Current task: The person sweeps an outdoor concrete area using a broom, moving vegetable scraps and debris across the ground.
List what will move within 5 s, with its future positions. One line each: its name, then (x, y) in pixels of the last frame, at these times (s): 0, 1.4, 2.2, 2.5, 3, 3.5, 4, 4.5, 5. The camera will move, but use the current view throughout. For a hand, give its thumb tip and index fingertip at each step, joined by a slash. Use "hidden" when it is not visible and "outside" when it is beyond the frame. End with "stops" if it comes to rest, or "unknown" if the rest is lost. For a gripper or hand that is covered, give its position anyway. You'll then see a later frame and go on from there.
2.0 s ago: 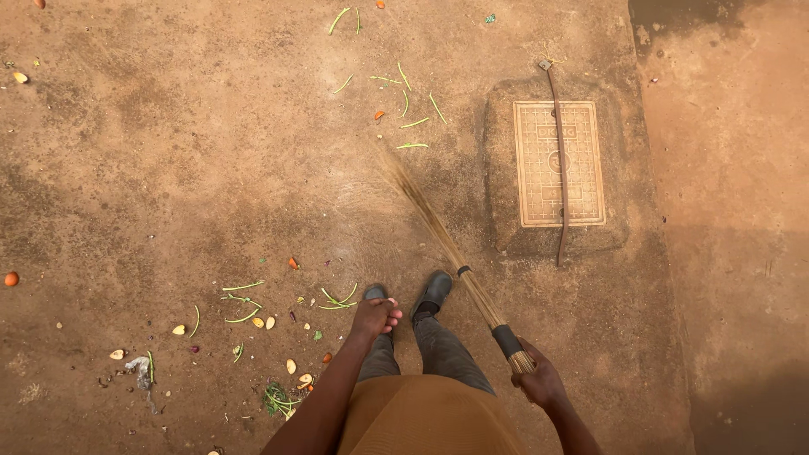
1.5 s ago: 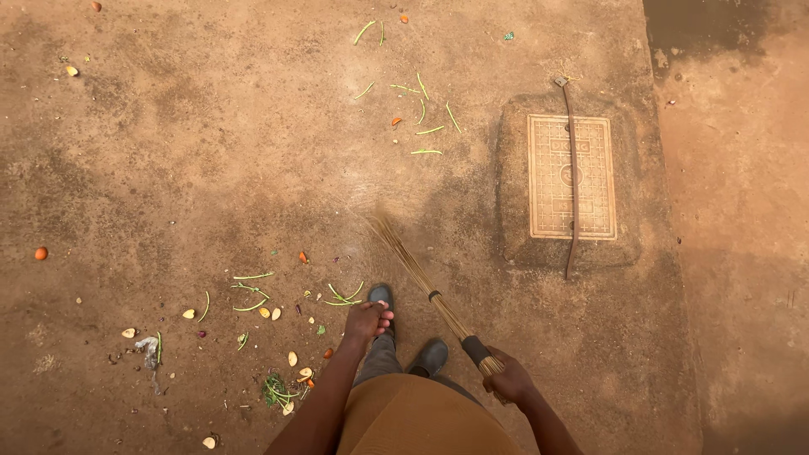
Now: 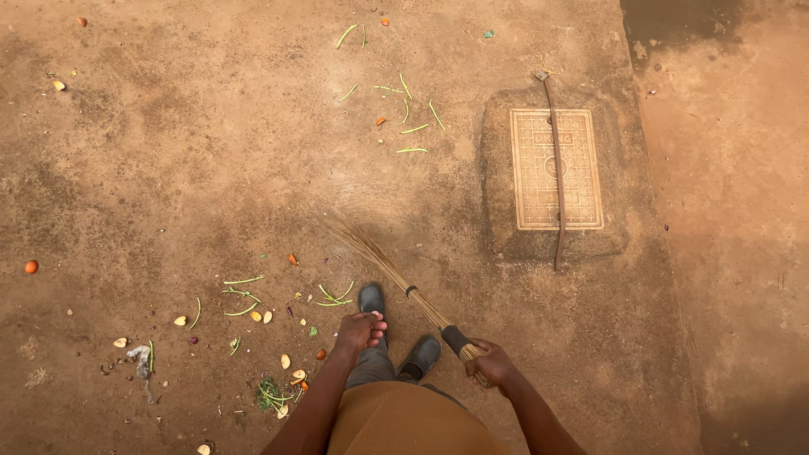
straw hand broom: (411, 291) (437, 201) (448, 183) (398, 176) (439, 174) (420, 156) (373, 196) (473, 170) (386, 171)
green bean pod: (436, 115) (436, 115) (436, 115) (377, 88) (282, 47) stops
orange and yellow peel: (380, 121) (380, 121) (380, 121) (354, 80) (330, 20) stops
green bean pod: (406, 111) (406, 111) (406, 111) (361, 83) (346, 22) stops
green bean pod: (415, 129) (415, 129) (415, 129) (383, 62) outside stops
left hand: (375, 318)/(381, 322) (339, 246)/(347, 250) (357, 211)/(362, 214) (361, 205)/(366, 210) (351, 211)/(356, 215) stops
right hand: (470, 373)/(470, 341) (449, 260)/(466, 247) (457, 240)/(476, 228) (461, 250)/(459, 222) (447, 229)/(463, 221) (458, 244)/(464, 214) (433, 247)/(430, 226) (455, 232)/(475, 223) (461, 237)/(453, 208)

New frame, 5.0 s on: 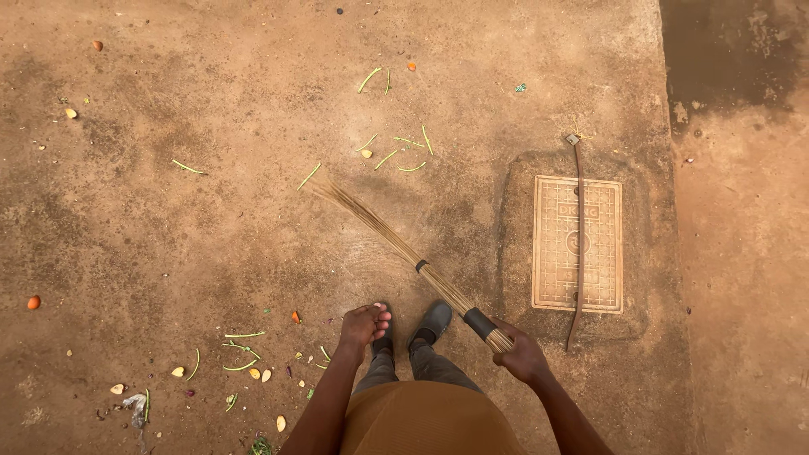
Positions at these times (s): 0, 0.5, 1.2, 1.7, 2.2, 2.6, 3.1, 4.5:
straw hand broom: (421, 265) (478, 248) (512, 259) (437, 262) (431, 298) (501, 239) (402, 230) (366, 166)
orange and yellow peel: (367, 153) (367, 153) (367, 153) (367, 153) (367, 153) (367, 153) (367, 153) (300, 116)
green bean pod: (426, 139) (426, 139) (426, 139) (426, 139) (426, 139) (426, 139) (426, 139) (347, 117)
green bean pod: (412, 168) (412, 168) (412, 168) (412, 168) (412, 168) (412, 168) (412, 168) (348, 84)
left hand: (378, 308)/(385, 310) (375, 318)/(382, 319) (375, 316)/(381, 317) (375, 313)/(383, 314) (380, 311)/(387, 313) (367, 314)/(374, 315) (373, 307)/(381, 310) (401, 245)/(397, 244)
right hand: (497, 363)/(491, 319) (493, 317)/(508, 295) (490, 326)/(505, 311) (499, 368)/(497, 324) (508, 378)/(498, 337) (515, 337)/(531, 307) (470, 303)/(465, 265) (497, 226)/(494, 221)

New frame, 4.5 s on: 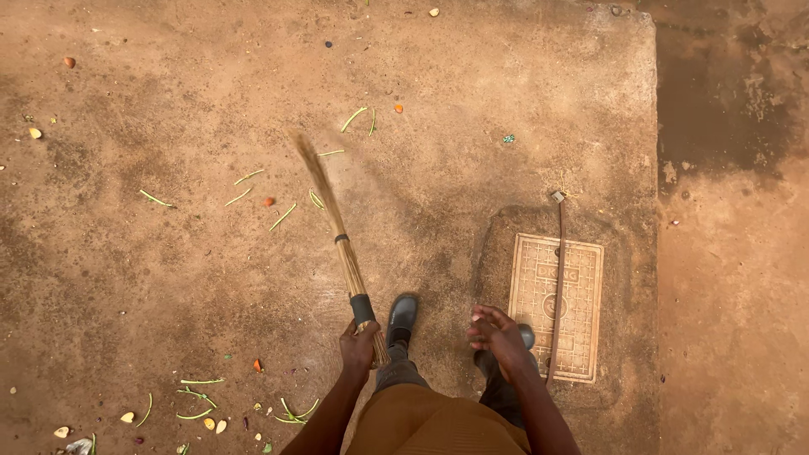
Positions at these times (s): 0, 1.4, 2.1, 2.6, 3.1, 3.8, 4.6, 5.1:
straw hand broom: (341, 238) (420, 242) (475, 272) (326, 231) (389, 263) (432, 256) (446, 216) (312, 204)
orange and yellow peel: (268, 201) (246, 197) stops
green bean pod: (331, 153) (331, 153) (331, 153) (331, 153) (331, 153) (331, 153) (331, 153) (262, 138)
green bean pod: (320, 200) (265, 219) stops
green bean pod: (313, 201) (231, 228) stops
left hand: (374, 326)/(371, 322) (436, 285)/(416, 298) (453, 318)/(447, 323) (398, 285)/(396, 287) (398, 308)/(398, 311) (409, 320)/(399, 321) (444, 304)/(440, 299) (376, 244)/(374, 245)
right hand: (474, 320)/(473, 310) (502, 327)/(496, 323) (495, 316)/(489, 311) (497, 320)/(491, 317) (488, 302)/(481, 301) (486, 302)/(480, 299) (504, 307)/(498, 303) (512, 325)/(508, 318)

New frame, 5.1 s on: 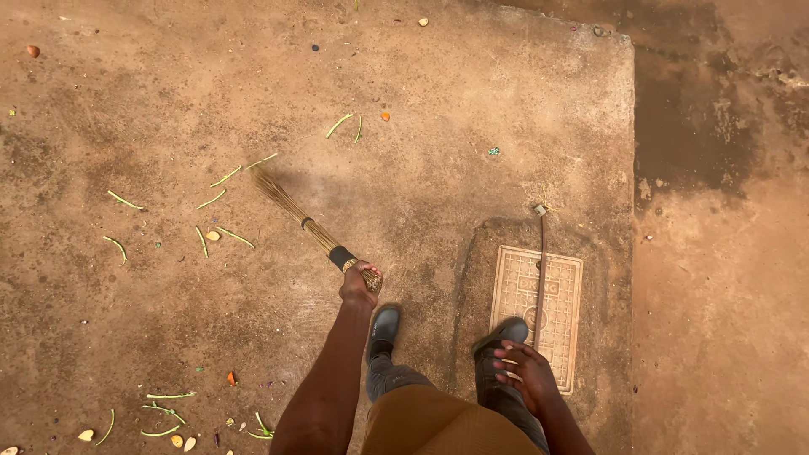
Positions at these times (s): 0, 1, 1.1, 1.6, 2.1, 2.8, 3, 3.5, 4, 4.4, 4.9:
straw hand broom: (306, 222) (292, 221) (324, 213) (429, 245) (405, 182) (321, 179) (383, 155) (499, 187) (415, 129) (420, 182) (387, 144)
green bean pod: (262, 161) (237, 173) stops
thick green bean pod: (339, 124) (339, 124) (339, 124) (339, 124) (339, 124) (287, 111) (239, 98) stops
thin dark green bean pod: (359, 129) (359, 129) (359, 129) (359, 129) (369, 117) (266, 111) (199, 99) (154, 119) stops
small teal wrapper: (494, 152) (494, 152) (494, 152) (494, 152) (494, 152) (494, 152) (494, 152) (494, 152) (427, 52) (420, 56) (420, 56)
left hand: (370, 265)/(368, 266) (366, 287)/(358, 286) (389, 302)/(375, 295) (421, 316)/(421, 321) (417, 276)/(413, 274) (383, 233)/(380, 234) (409, 247)/(405, 245) (503, 240)/(488, 242) (461, 217)/(453, 217) (422, 242)/(420, 247) (415, 241)/(405, 236)
right hand: (507, 351)/(503, 343) (505, 341)/(499, 334) (503, 335)/(496, 330) (516, 297)/(510, 294) (506, 257)/(498, 256) (508, 234)/(501, 233) (515, 225)/(509, 224) (558, 242)/(546, 241) (540, 240)/(531, 239) (521, 230)/(513, 230) (509, 227)/(501, 228)

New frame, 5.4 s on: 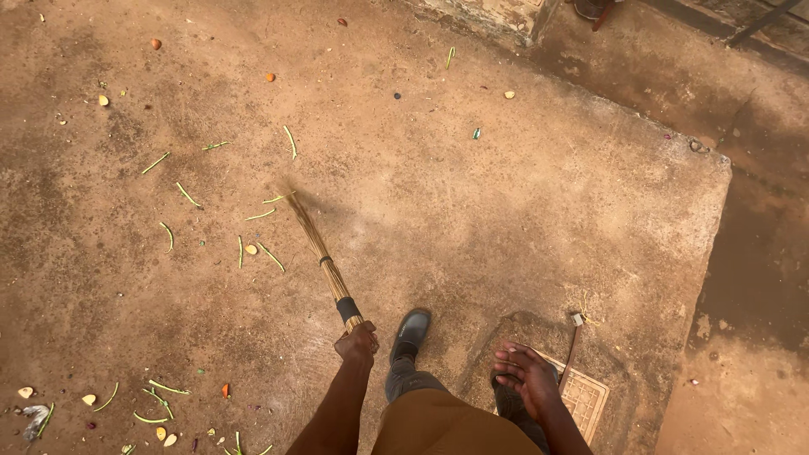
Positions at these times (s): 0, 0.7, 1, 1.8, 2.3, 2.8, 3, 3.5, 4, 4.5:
straw hand broom: (325, 260) (378, 270) (335, 236) (333, 211) (469, 263) (407, 164) (494, 204) (409, 149) (524, 158) (434, 118)
small teal wrapper: (477, 133) (477, 133) (477, 133) (477, 133) (477, 133) (477, 133) (477, 133) (456, 84) (475, 86) (367, 88)
left hand: (372, 324)/(368, 331) (397, 336)/(395, 340) (400, 307)/(394, 308) (398, 265)/(397, 267) (426, 314)/(423, 313) (429, 260)/(425, 258) (436, 280)/(435, 274) (448, 210)/(444, 212) (476, 216)/(472, 217) (483, 194)/(477, 195)
right hand: (512, 352)/(505, 345) (504, 348)/(500, 341) (508, 362)/(503, 355) (521, 366)/(516, 360) (515, 317)/(508, 310) (556, 282)/(543, 279) (553, 265)/(540, 262) (602, 240)/(589, 238) (593, 206)/(582, 205) (598, 203)/(586, 203)

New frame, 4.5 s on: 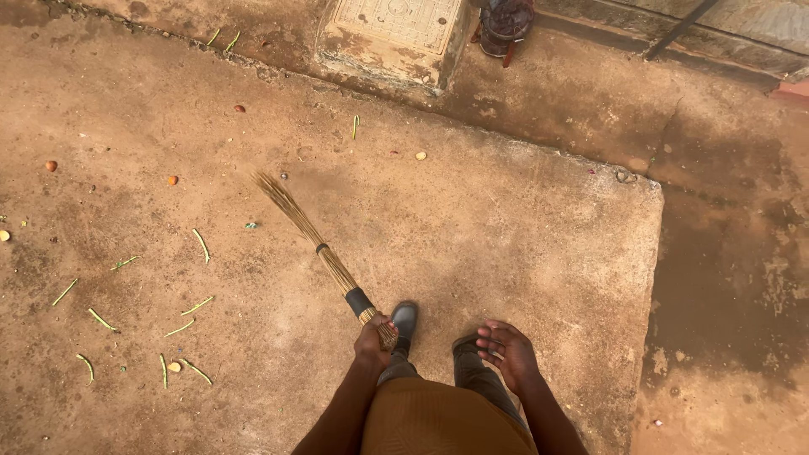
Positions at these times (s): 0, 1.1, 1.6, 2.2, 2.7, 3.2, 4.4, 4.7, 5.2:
straw hand broom: (321, 248) (415, 219) (357, 221) (567, 236) (508, 220) (640, 219) (677, 153) (587, 122) (703, 128)
small teal wrapper: (252, 225) (250, 261) stops
pale yellow and orange peel: (421, 155) (421, 155) (353, 139) hidden hidden hidden hidden hidden hidden
left hand: (387, 318)/(383, 318) (423, 320)/(420, 317) (405, 278)/(400, 279) (520, 299)/(511, 278) (529, 273)/(521, 272) (519, 241)/(513, 242) (534, 159)/(531, 162) (573, 161)/(566, 166) (616, 130)/(610, 131)
right hand: (494, 329)/(487, 323) (512, 329)/(504, 322) (508, 336)/(502, 330) (505, 273)/(498, 279) (552, 295)/(544, 266) (599, 255)/(601, 257) (656, 178)/(657, 183) (666, 172)/(643, 148) (696, 168)/(695, 167)

